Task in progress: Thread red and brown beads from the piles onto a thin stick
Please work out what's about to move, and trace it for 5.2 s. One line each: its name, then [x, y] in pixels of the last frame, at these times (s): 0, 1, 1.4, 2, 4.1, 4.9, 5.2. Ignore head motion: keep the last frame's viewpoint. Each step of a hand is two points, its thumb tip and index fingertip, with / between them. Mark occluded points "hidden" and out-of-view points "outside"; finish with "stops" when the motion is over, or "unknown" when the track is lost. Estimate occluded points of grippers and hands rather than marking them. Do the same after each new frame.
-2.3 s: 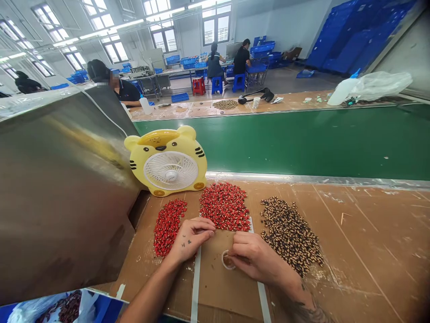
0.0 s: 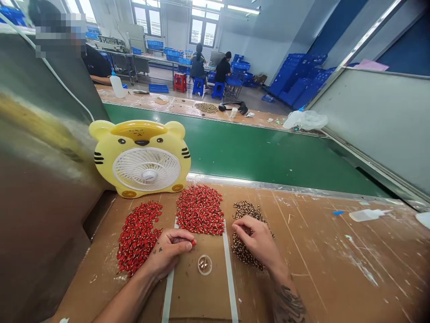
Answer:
brown bead: hidden [208, 237] [197, 238] [196, 243] hidden hidden hidden
left hand: [193, 247]/[191, 240] [193, 242]/[195, 238] [192, 242]/[196, 241] [194, 246]/[196, 245] [165, 248]/[166, 256] [162, 229]/[170, 232] [143, 231]/[151, 232]
right hand: [233, 227]/[232, 232] [212, 240]/[209, 239] [198, 241]/[194, 241] [197, 246]/[194, 247] [215, 238]/[211, 242] [207, 254]/[209, 258] [203, 257]/[204, 258]

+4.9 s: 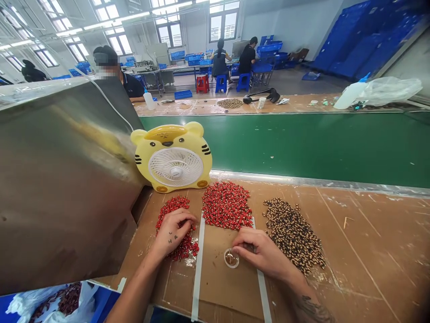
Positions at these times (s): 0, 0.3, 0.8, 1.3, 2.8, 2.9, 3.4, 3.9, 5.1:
thin wooden stick: [232, 257] [232, 257] [233, 257] [234, 259] [235, 237] [234, 237] [234, 238] [238, 243] [227, 256]
red bead: hidden hidden hidden [194, 215] [225, 239] [225, 239] [225, 239] [224, 238] [220, 236]
left hand: [189, 220]/[196, 223] [174, 220]/[180, 221] [174, 215]/[179, 214] [192, 215]/[197, 214] [226, 241]/[227, 238] [226, 241]/[227, 238] [227, 241]/[228, 239] [225, 241]/[225, 237] [221, 236]/[221, 234]
right hand: [233, 247]/[236, 252] [229, 250]/[231, 251] [236, 254]/[238, 260] [237, 256]/[240, 265] [245, 238]/[244, 244] [245, 237]/[244, 244] [245, 238]/[244, 244] [247, 240]/[247, 246] [271, 229]/[265, 234]

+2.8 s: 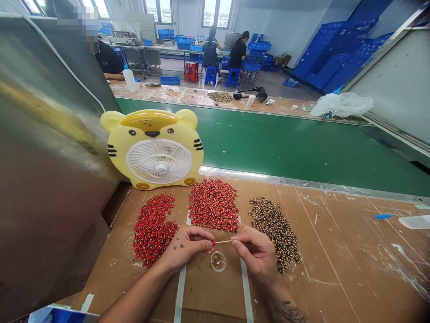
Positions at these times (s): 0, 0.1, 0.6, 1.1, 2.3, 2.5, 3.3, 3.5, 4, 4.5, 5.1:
thin wooden stick: [224, 241] [223, 241] [223, 242] [227, 247] [217, 260] stops
red bead: [213, 243] [213, 243] [213, 243] [212, 242] [208, 240] stops
brown bead: hidden hidden hidden hidden hidden hidden [242, 227] [219, 235] [210, 234] stops
left hand: [214, 245]/[215, 241] [214, 245]/[215, 241] [215, 246]/[216, 242] [213, 245]/[213, 241] [209, 241]/[209, 237] [210, 242]/[209, 238] [209, 239]/[209, 235] [208, 239]/[209, 236] [207, 239]/[209, 238] stops
right hand: [235, 241]/[233, 248] [234, 241]/[232, 247] [234, 241]/[233, 248] [236, 244]/[235, 250] [255, 228]/[249, 233] [254, 226]/[249, 231] [242, 229]/[240, 232] [222, 238]/[220, 238] [211, 238]/[209, 238] [210, 237]/[207, 237] [211, 239]/[207, 241]

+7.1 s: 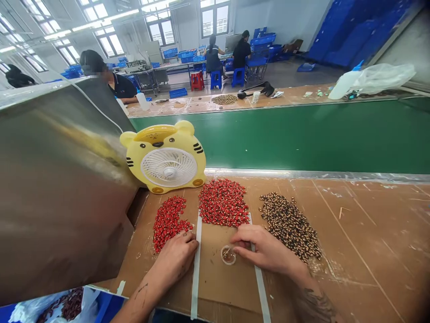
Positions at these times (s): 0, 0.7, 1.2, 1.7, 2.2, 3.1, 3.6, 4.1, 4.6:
thin wooden stick: [228, 254] [229, 253] [228, 253] [229, 253] [235, 245] [232, 234] [227, 254] stops
red bead: hidden hidden [215, 221] [212, 225] [220, 230] [222, 234] [219, 230] [217, 229] [219, 232]
right hand: [233, 247]/[232, 248] [232, 249]/[234, 252] [226, 252]/[230, 258] [229, 248]/[237, 256] [238, 242]/[243, 250] [240, 232]/[241, 239] [240, 234]/[245, 239] [261, 231]/[256, 234] [255, 233]/[254, 237]

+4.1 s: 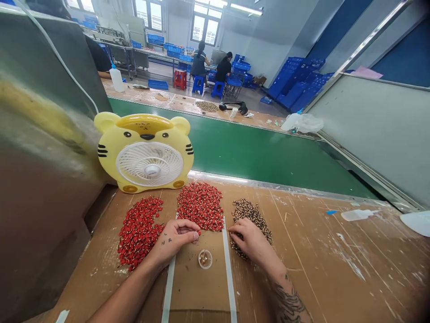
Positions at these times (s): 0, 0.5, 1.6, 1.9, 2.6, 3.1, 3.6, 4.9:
brown bead: hidden [227, 234] [205, 237] [205, 235] [205, 231] hidden hidden hidden
left hand: [201, 235]/[200, 232] [203, 239]/[203, 235] [203, 241]/[205, 237] [202, 239]/[205, 236] [198, 233]/[203, 232] [193, 220]/[199, 220] [163, 250]/[166, 252] [197, 238]/[198, 235]
right hand: [233, 233]/[229, 236] [231, 236]/[230, 240] [208, 239]/[203, 242] [207, 238]/[203, 241] [209, 232]/[206, 234] [225, 228]/[222, 233] [209, 252]/[207, 251] [206, 258]/[211, 270]

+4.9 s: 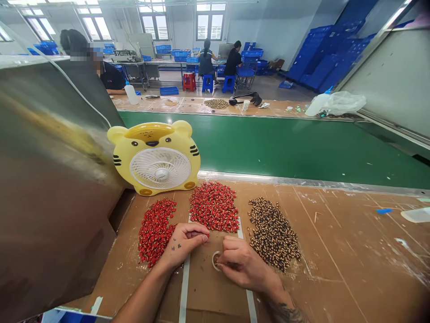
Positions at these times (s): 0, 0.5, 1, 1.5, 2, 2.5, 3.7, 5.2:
thin wooden stick: [218, 262] [223, 249] [223, 245] [223, 245] [223, 245] [221, 270] [198, 290] [198, 290]
red bead: [208, 236] [213, 243] [214, 246] [215, 246] [215, 246] [213, 244] [205, 238] [205, 240]
left hand: [208, 239]/[209, 236] [215, 247]/[217, 243] [218, 249]/[218, 246] [218, 249]/[217, 245] [218, 248]/[217, 245] [215, 247]/[214, 242] [207, 238]/[207, 235] [208, 242]/[206, 240]
right hand: [220, 260]/[225, 272] [234, 248]/[230, 252] [231, 244]/[228, 250] [231, 245]/[228, 251] [231, 244]/[228, 251] [222, 252]/[229, 261] [251, 226]/[247, 229] [209, 241]/[204, 245]

